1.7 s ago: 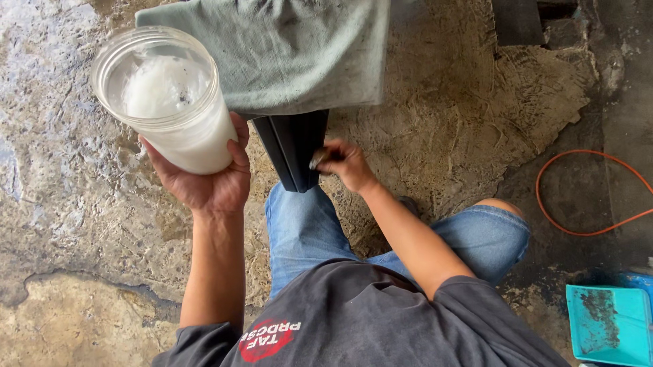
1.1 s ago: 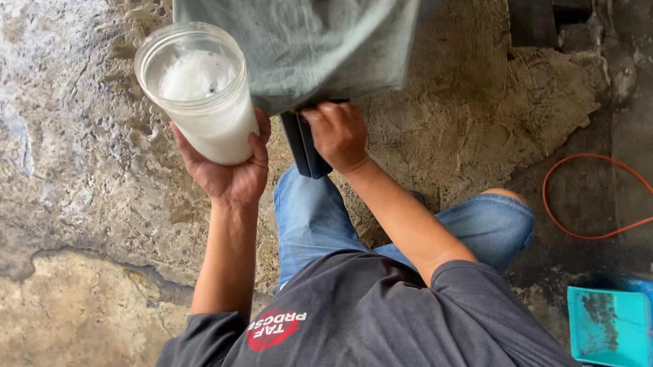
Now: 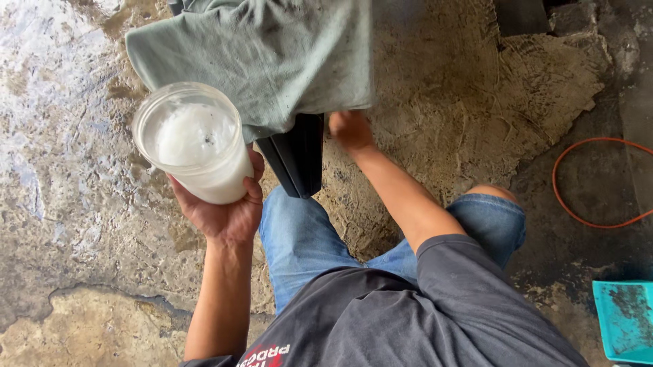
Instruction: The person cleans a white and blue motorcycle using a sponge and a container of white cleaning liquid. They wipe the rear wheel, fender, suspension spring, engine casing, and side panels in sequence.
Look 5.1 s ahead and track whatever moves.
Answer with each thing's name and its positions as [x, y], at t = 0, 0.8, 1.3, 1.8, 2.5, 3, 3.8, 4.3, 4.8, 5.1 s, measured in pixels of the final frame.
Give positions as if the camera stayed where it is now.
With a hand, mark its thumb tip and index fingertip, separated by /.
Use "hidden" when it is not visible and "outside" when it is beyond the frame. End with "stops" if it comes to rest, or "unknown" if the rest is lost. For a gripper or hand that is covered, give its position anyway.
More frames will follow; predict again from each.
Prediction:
clear plastic container of white liquid: [197, 141] [199, 137] [205, 134] [189, 149] [155, 131] [141, 110] [131, 117] [97, 94] [93, 93] [99, 107]
brown sponge: hidden [369, 125] [315, 135] [323, 135] [297, 138] [275, 141] [244, 142] [257, 149] hidden hidden
left hand: [166, 174]/[209, 132] [171, 170]/[218, 129] [166, 155]/[216, 120] [153, 180]/[199, 139] [118, 184]/[131, 137] [100, 149]/[133, 102] [73, 79]/[131, 62] [72, 41]/[137, 42] [82, 49]/[145, 49] [88, 63]/[150, 57]
right hand: [339, 115]/[339, 112] [365, 125]/[372, 114] [319, 131]/[321, 111] [292, 165]/[279, 149] [271, 168]/[253, 155] [291, 149]/[274, 142] [255, 131]/[245, 123] [269, 146]/[268, 131] [244, 140]/[244, 128] [238, 137]/[236, 121]

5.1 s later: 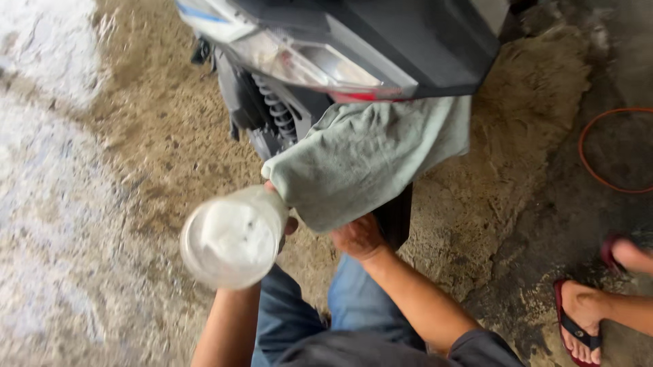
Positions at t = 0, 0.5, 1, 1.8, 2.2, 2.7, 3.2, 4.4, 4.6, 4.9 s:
clear plastic container of white liquid: [235, 238] [227, 217] [202, 161] [155, 124] [145, 118] [121, 114] [107, 92] [175, 68] [186, 77] [175, 61]
brown sponge: hidden hidden hidden [256, 137] [270, 121] [221, 78] [258, 103] [300, 142] [289, 135] [244, 71]
left hand: [218, 199]/[268, 177] [190, 201]/[241, 178] [178, 149]/[227, 142] [137, 110]/[186, 119] [130, 101]/[183, 114] [100, 106]/[155, 106] [84, 80]/[150, 78] [168, 46]/[204, 78] [171, 47]/[211, 75] [158, 41]/[191, 65]
right hand: [331, 220]/[326, 205] [313, 204]/[308, 187] [281, 188]/[277, 170] [236, 149]/[243, 133] [266, 145]/[268, 142] [226, 101]/[208, 72] [246, 127]/[239, 100] [293, 157]/[303, 139] [281, 147]/[287, 123] [240, 90]/[248, 76]

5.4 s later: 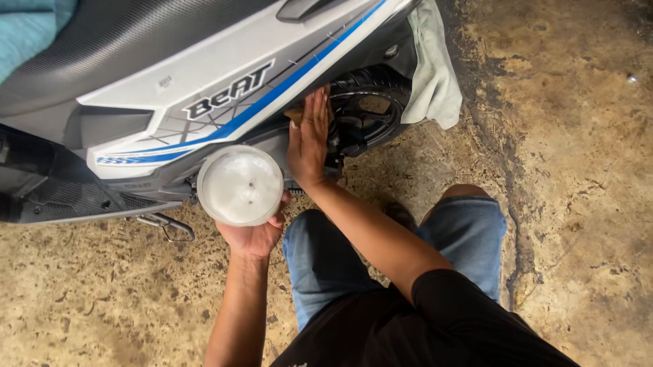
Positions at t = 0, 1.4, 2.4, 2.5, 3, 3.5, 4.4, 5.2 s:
clear plastic container of white liquid: [241, 186] [251, 188] [255, 165] [256, 174] [260, 169] [269, 166] [255, 185] [249, 188]
brown sponge: [299, 112] [277, 127] [340, 132] [357, 108] [362, 109] [346, 118] [341, 102] [283, 120]
left hand: [215, 189]/[258, 164] [241, 172]/[276, 150] [233, 166]/[276, 144] [234, 168]/[275, 147] [235, 171]/[281, 148] [240, 165]/[287, 144] [230, 189]/[273, 168] [226, 189]/[267, 168]
right hand: [297, 108]/[314, 81] [286, 130]/[279, 112] [340, 134]/[336, 136] [359, 118]/[351, 122] [359, 122]/[355, 120] [342, 120]/[334, 123] [340, 113]/[337, 108] [297, 127]/[293, 116]

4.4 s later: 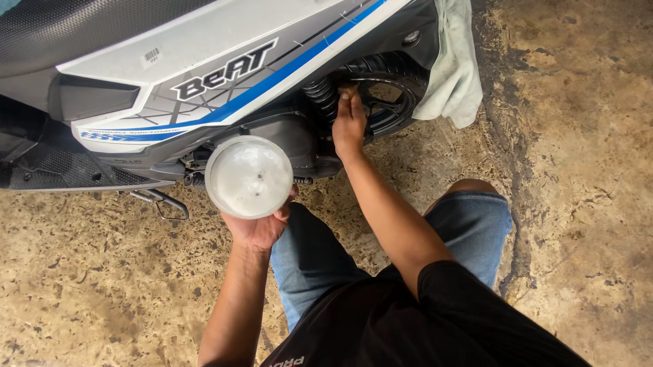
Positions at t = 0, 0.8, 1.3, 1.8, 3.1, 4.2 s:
clear plastic container of white liquid: [249, 177] [243, 180] [245, 181] [250, 174] [260, 175] [278, 152]
brown sponge: [348, 93] [284, 110] [319, 110] [337, 136] [370, 114] [383, 100]
left hand: [222, 179]/[269, 160] [218, 179]/[263, 160] [216, 180]/[261, 160] [223, 170]/[269, 148] [225, 175]/[279, 152] [251, 149]/[301, 134]
right hand: [345, 105]/[342, 99] [298, 118]/[295, 105] [329, 124]/[322, 105] [335, 132]/[331, 120] [368, 113]/[367, 121] [376, 106]/[373, 102]

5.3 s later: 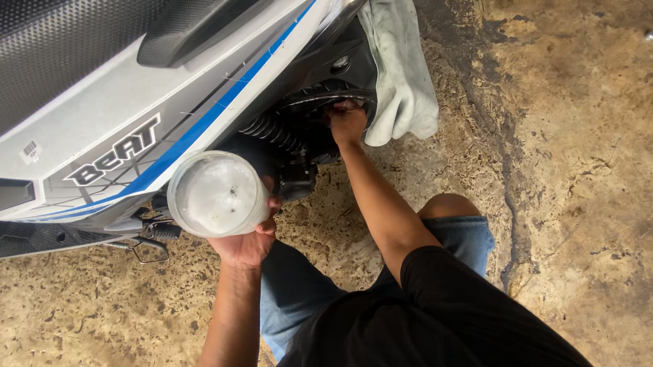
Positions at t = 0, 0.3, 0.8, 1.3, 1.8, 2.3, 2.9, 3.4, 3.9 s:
clear plastic container of white liquid: [218, 195] [223, 188] [220, 187] [215, 183] [215, 190] [221, 185] [226, 182] [220, 185] [226, 186]
brown sponge: [343, 106] [344, 105] [335, 106] [315, 97] [335, 106] [345, 104] [323, 105] [347, 104] [340, 111]
right hand: [331, 107]/[334, 106] [335, 107]/[340, 107] [328, 110]/[332, 108] [305, 107]/[305, 102] [325, 107]/[327, 103] [338, 106]/[341, 103] [318, 105]/[317, 102] [326, 101]/[329, 102] [338, 103]/[341, 104]

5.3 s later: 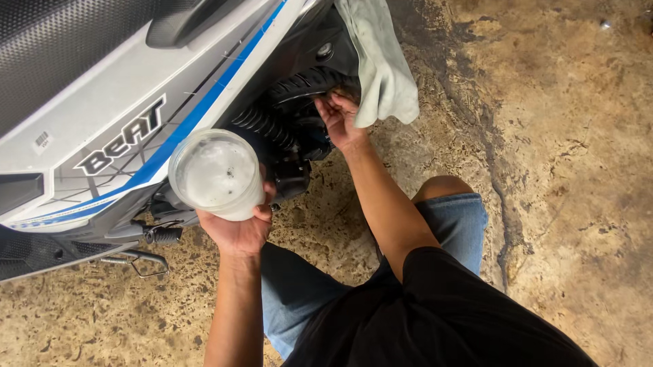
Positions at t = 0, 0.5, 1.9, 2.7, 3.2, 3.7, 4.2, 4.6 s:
brown sponge: [335, 99] [316, 104] [337, 102] [339, 105] [340, 105] [340, 105] [350, 99] [345, 101]
right hand: [337, 98]/[336, 99] [322, 110]/[323, 107] [344, 101]/[346, 100] [362, 97]/[363, 95] [377, 91]/[373, 90] [354, 109]/[356, 98] [356, 102]/[361, 97] [350, 93]/[351, 89]

